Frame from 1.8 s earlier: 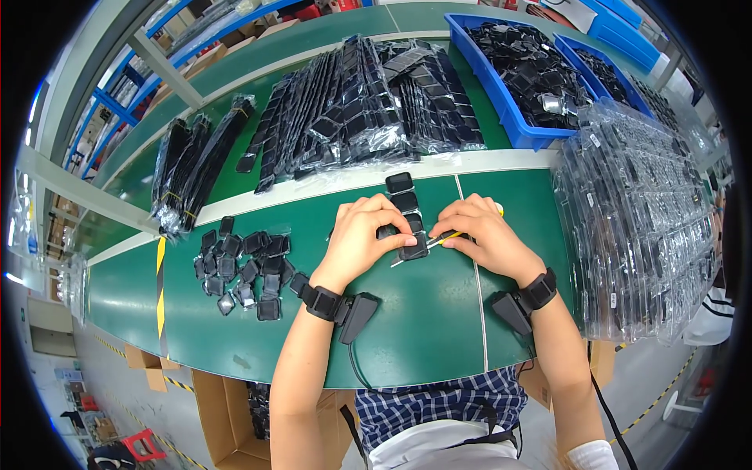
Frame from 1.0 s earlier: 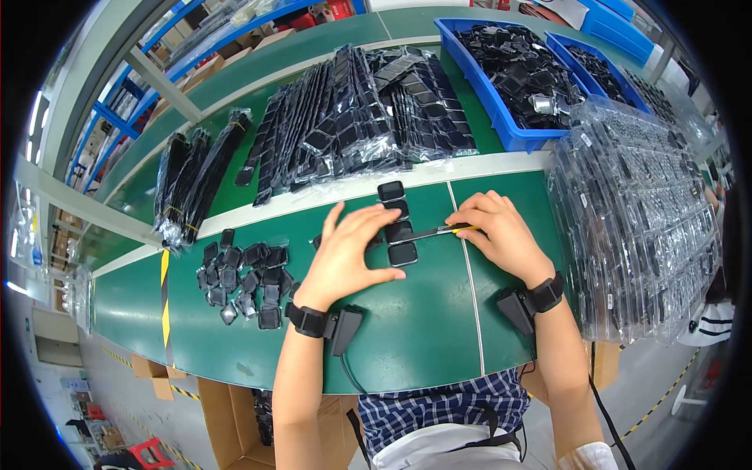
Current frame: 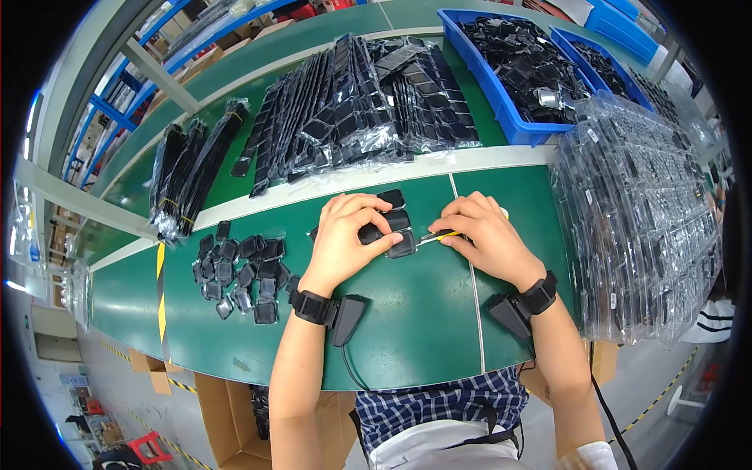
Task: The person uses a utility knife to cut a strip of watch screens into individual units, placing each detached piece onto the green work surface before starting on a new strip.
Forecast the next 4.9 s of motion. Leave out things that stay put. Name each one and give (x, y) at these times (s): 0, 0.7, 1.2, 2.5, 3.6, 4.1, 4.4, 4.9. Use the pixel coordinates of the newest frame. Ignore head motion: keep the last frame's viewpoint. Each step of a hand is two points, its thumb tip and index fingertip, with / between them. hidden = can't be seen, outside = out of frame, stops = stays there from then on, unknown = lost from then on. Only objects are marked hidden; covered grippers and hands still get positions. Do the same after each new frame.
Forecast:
short strip of watch screens: (397, 220) (397, 222) (398, 224) (401, 225) (401, 237) (404, 233) (401, 239) (403, 240)
single wrapped watch screen: hidden hidden hidden (406, 246) (372, 236) stops
left hand: (393, 239)/(380, 234) (393, 241)/(380, 237) (393, 241)/(380, 237) (398, 250)/(392, 232) (365, 226)/(359, 221) (400, 259)/(397, 226) (393, 236)/(390, 227) (395, 236)/(389, 230)
right hand: (445, 242)/(435, 231) (442, 253)/(431, 238) (435, 247)/(424, 236) (444, 248)/(436, 237) (469, 233)/(455, 223) (453, 236)/(439, 222) (451, 241)/(436, 229) (448, 239)/(434, 229)

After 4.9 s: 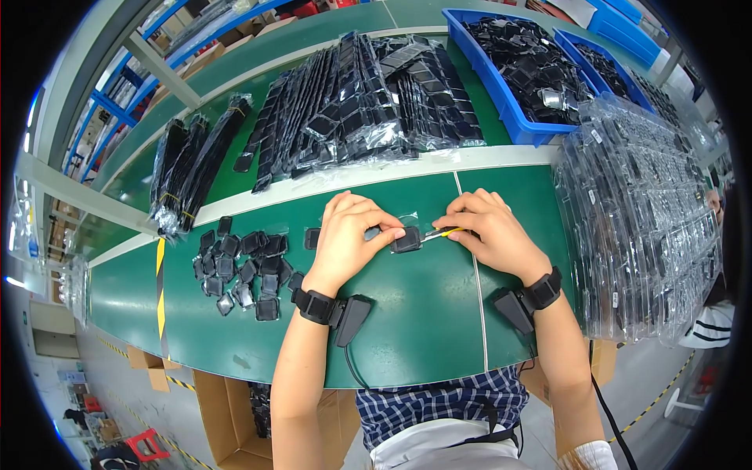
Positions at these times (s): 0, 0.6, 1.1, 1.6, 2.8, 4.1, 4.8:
yellow utility knife: (443, 234) (436, 239) (465, 229) (486, 191) (479, 195) (435, 244) (437, 255)
long strip of watch screens: hidden hidden hidden hidden (353, 117) (377, 185) (378, 188)
left hand: (399, 234)/(393, 227) (401, 236)/(395, 229) (399, 240)/(397, 232) (389, 234)/(386, 221) (363, 136)/(341, 108) (391, 278)/(393, 263) (396, 259)/(384, 252)
right hand: (452, 237)/(439, 227) (447, 242)/(431, 233) (477, 229)/(466, 220) (504, 198)/(493, 184) (494, 203)/(484, 188) (447, 246)/(434, 233) (450, 259)/(434, 248)

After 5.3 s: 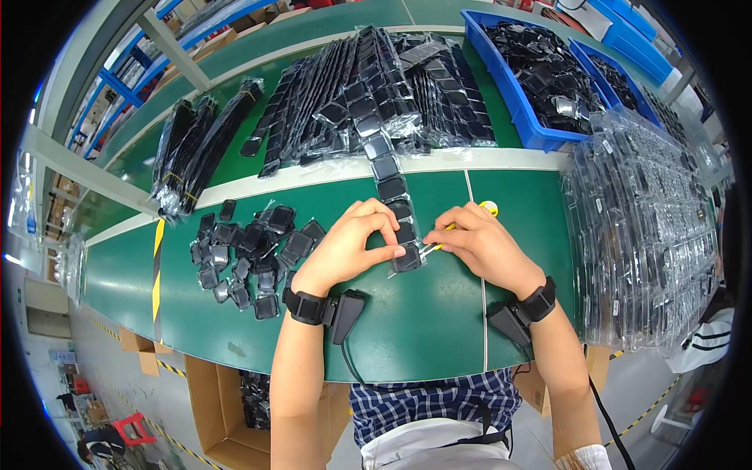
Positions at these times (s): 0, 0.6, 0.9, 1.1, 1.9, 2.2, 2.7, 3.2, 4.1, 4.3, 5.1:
yellow utility knife: (435, 246) (458, 226) (437, 238) (438, 242) (467, 232) (456, 223) (437, 244) (433, 238) (456, 224) (444, 229) (431, 229)
single wrapped watch screen: (407, 257) (363, 241) hidden hidden hidden hidden hidden hidden hidden hidden hidden
single wrapped watch screen: hidden hidden hidden (411, 246) (402, 247) (360, 239) hidden hidden hidden hidden hidden
single wrapped watch screen: hidden hidden hidden hidden hidden hidden (406, 247) (407, 246) (362, 239) hidden hidden
left hand: (401, 255)/(388, 245) (370, 248)/(367, 215) (404, 273)/(408, 229) (397, 248)/(396, 237) (387, 241)/(386, 233) (363, 245)/(361, 219) (400, 246)/(395, 229) (405, 243)/(397, 232) (372, 252)/(367, 214) (401, 272)/(406, 212) (401, 235)/(396, 226)
right hand: (445, 250)/(431, 240) (476, 232)/(463, 217) (456, 241)/(442, 228) (452, 245)/(437, 235) (480, 234)/(467, 223) (473, 229)/(460, 214) (453, 247)/(437, 238) (446, 238)/(430, 233) (474, 229)/(462, 214) (464, 235)/(450, 220) (444, 231)/(429, 223)

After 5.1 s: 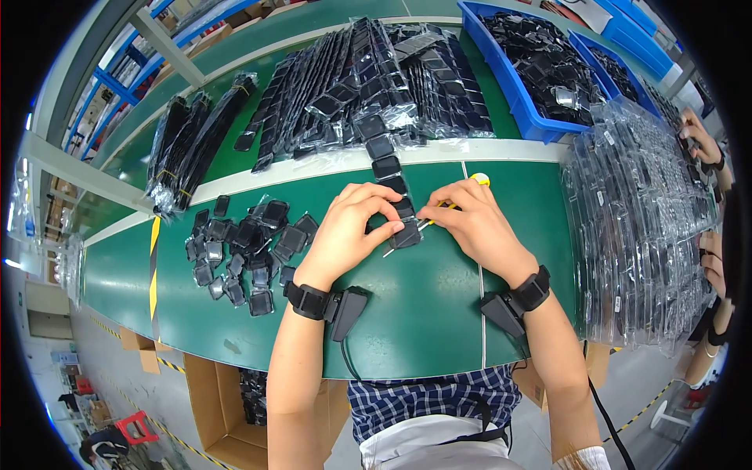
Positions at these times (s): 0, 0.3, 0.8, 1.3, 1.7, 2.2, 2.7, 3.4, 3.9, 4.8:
yellow utility knife: (428, 222) (460, 226) (448, 212) (438, 231) (430, 221) (460, 210) (445, 212) (431, 231) (429, 231) (456, 213)
long strip of watch screens: (389, 174) (388, 175) (386, 177) (395, 181) (395, 183) (394, 185) (404, 189) (397, 197) (396, 197) (396, 206)
single wrapped watch screen: (405, 234) (402, 237) (359, 233) hidden hidden hidden hidden hidden hidden hidden
single wrapped watch screen: hidden hidden hidden (411, 231) (405, 231) (381, 219) hidden hidden hidden hidden
single wrapped watch screen: hidden hidden hidden hidden hidden hidden hidden (406, 237) (403, 238) (359, 230)
left hand: (396, 229)/(392, 219) (392, 228)/(386, 219) (375, 246)/(365, 208) (403, 234)/(395, 220) (398, 228)/(391, 217) (367, 215)/(361, 210) (398, 251)/(402, 195) (399, 226)/(390, 219) (397, 233)/(388, 223) (353, 221)/(345, 215)
right hand: (440, 224)/(425, 216) (472, 226)/(459, 217) (469, 218)/(456, 202) (453, 234)/(439, 222) (442, 223)/(428, 215) (477, 215)/(466, 202) (466, 217)/(452, 202) (445, 233)/(431, 224) (443, 232)/(427, 224) (476, 219)/(463, 205)

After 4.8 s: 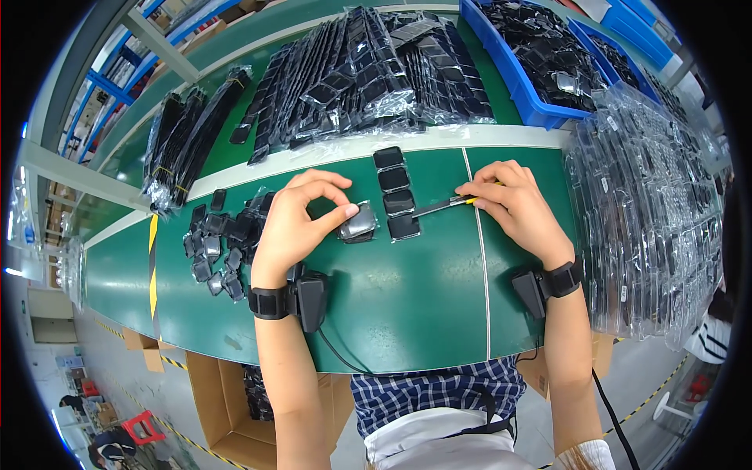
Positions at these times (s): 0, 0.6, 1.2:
yellow utility knife: (458, 201) (439, 211) (434, 214)
left hand: (353, 210)/(344, 205) (400, 243)/(401, 198) (397, 221)/(389, 210)
right hand: (479, 206)/(465, 192) (461, 215)/(446, 201) (450, 214)/(433, 207)

